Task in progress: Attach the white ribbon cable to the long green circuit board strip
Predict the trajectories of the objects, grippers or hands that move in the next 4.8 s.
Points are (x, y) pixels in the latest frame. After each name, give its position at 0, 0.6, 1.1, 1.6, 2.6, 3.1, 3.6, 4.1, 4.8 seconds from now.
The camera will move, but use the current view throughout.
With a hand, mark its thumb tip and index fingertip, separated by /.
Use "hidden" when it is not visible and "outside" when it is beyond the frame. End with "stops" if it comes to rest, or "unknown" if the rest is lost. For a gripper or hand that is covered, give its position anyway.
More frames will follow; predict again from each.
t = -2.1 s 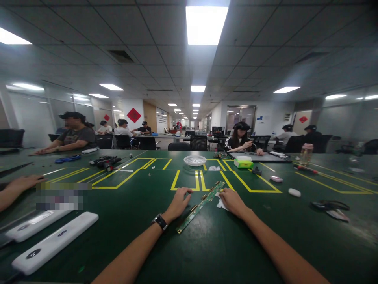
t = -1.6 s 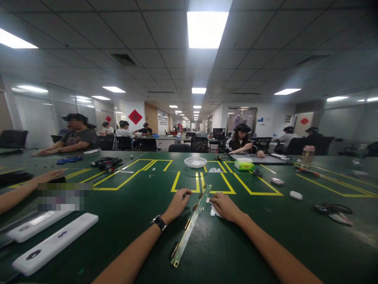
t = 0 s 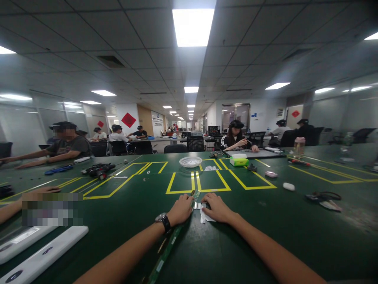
long green circuit board strip: (178, 230) (186, 227) (180, 227) (181, 225) (188, 223) (186, 227) stops
white ribbon cable: (204, 216) (205, 219) (205, 222) (206, 224) (210, 221) (211, 227) (210, 234) stops
left hand: (191, 208)/(195, 201) (186, 205)/(191, 194) (187, 203)/(186, 192) (186, 200)/(183, 188) (195, 199)/(196, 201) (189, 196)/(192, 195) (189, 196)/(192, 195) (189, 195)/(193, 195) (193, 200)/(195, 199)
right hand: (203, 209)/(202, 204) (204, 211)/(201, 203) (204, 213)/(200, 212) (201, 212)/(192, 213) (193, 203)/(198, 210) (195, 204)/(198, 210) (192, 208)/(196, 218) (193, 207)/(197, 218) (192, 211)/(197, 222)

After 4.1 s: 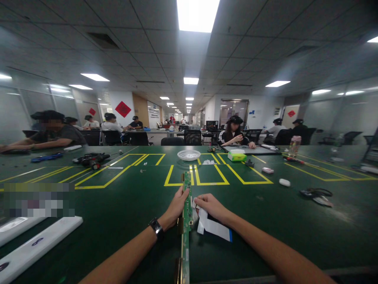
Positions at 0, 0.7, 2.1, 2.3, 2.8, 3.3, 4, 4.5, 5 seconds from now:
long green circuit board strip: (186, 221) (185, 219) (199, 212) (201, 207) (203, 206) (191, 217) (190, 217) (185, 219) (189, 216)
white ribbon cable: (210, 226) (210, 226) (216, 202) (219, 200) (219, 200) (207, 209) (207, 208) (202, 215) (205, 211)
left hand: (190, 188)/(193, 187) (194, 193)/(195, 192) (181, 184)/(183, 183) (182, 185)/(183, 183) (184, 186)/(184, 184) (185, 188)/(186, 186) (186, 190)/(187, 187) stops
right hand: (194, 199)/(197, 210) (192, 203)/(197, 214) (213, 193)/(211, 194) (216, 190)/(214, 192) (217, 189)/(214, 192) (204, 200)/(201, 200) (204, 199)/(201, 199) (198, 206)/(194, 205) (202, 202)/(199, 202)

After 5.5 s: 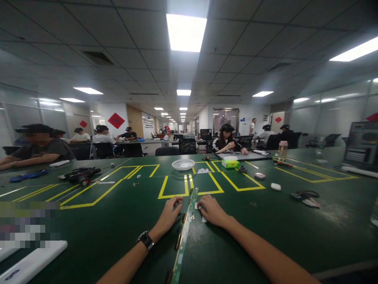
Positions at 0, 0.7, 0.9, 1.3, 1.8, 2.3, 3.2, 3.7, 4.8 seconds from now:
long green circuit board strip: (187, 225) (187, 227) (182, 234) (185, 227) (188, 223) (187, 224) (184, 235) (181, 236) (178, 221)
white ribbon cable: (204, 219) (203, 219) (199, 227) (202, 221) (204, 216) (205, 215) (200, 221) (198, 224) (211, 209)
right hand: (201, 209)/(198, 209) (199, 210)/(196, 210) (194, 217)/(189, 216) (198, 211)/(195, 211) (202, 206)/(200, 206) (201, 206)/(199, 206) (197, 210)/(195, 209) (194, 214)/(192, 211) (211, 200)/(211, 199)

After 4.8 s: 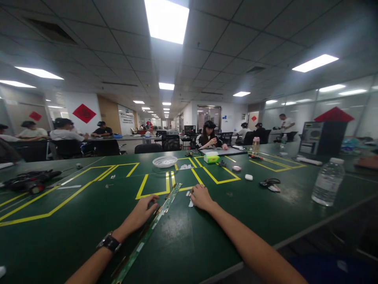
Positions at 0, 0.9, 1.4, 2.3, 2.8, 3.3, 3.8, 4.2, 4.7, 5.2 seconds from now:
long green circuit board strip: (157, 219) (170, 229) (173, 226) (170, 227) (156, 231) stops
white ribbon cable: (191, 203) (174, 223) (177, 221) (183, 227) (177, 235) (181, 226) (181, 228) (180, 228) (181, 226) (184, 224)
left hand: (158, 203)/(160, 200) (165, 210)/(163, 202) (164, 210)/(160, 208) (161, 208)/(162, 198) (157, 202)/(152, 192) (161, 199)/(154, 183) (161, 200)/(155, 183) (161, 200)/(155, 183) (160, 200)/(156, 184) (164, 202)/(160, 186)
right hand: (192, 195)/(192, 193) (171, 214)/(169, 210) (173, 213)/(171, 207) (176, 213)/(173, 208) (169, 217)/(170, 211) (169, 211)/(170, 207) (169, 210)/(171, 209) (168, 209)/(171, 209) (169, 209)/(171, 208) (169, 212)/(171, 212)

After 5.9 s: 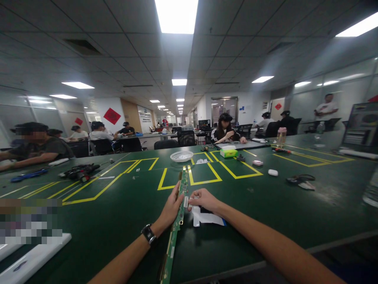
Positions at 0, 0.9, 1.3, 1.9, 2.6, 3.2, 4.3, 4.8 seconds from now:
long green circuit board strip: (178, 218) (181, 214) (187, 205) (187, 201) (185, 205) (182, 209) (174, 213) (174, 216)
white ribbon cable: (204, 217) (206, 212) (212, 201) (209, 200) (208, 202) (206, 205) (205, 204) (201, 211)
left hand: (184, 193)/(181, 180) (176, 187)/(179, 185) (170, 186)/(172, 183) (173, 187)/(175, 184) (174, 189)/(178, 189) (176, 191)/(180, 192) (180, 198)/(183, 194) (183, 206)/(187, 194)
right hand: (188, 202)/(191, 203) (191, 194)/(192, 197) (206, 188)/(206, 189) (206, 190)/(205, 192) (204, 193)/(202, 194) (202, 194)/(199, 196) (201, 193)/(199, 194) (195, 203)/(193, 195)

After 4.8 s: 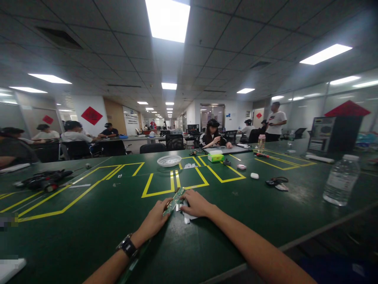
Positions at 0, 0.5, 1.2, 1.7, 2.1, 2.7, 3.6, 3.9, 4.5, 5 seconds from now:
long green circuit board strip: (158, 225) (163, 220) (162, 225) (162, 218) (161, 223) (163, 221) (166, 221) (173, 218) (179, 202) (171, 211)
white ribbon cable: (188, 217) (189, 216) (191, 221) (189, 219) (186, 223) (187, 222) (193, 224) (196, 207) (196, 198) (190, 204)
left hand: (169, 213)/(174, 200) (165, 213)/(168, 209) (172, 202)/(171, 199) (169, 201)/(170, 195) (171, 197)/(170, 198) (171, 198)/(173, 198) (174, 204)/(179, 206) (165, 198)/(165, 193) stops
right hand: (181, 210)/(180, 201) (181, 210)/(183, 202) (179, 206)/(180, 202) (176, 198)/(179, 205) (174, 201)/(177, 209) (174, 201)/(178, 209) (178, 205)/(180, 212) (186, 193)/(189, 199) (197, 193)/(196, 191) (190, 199)/(187, 197)

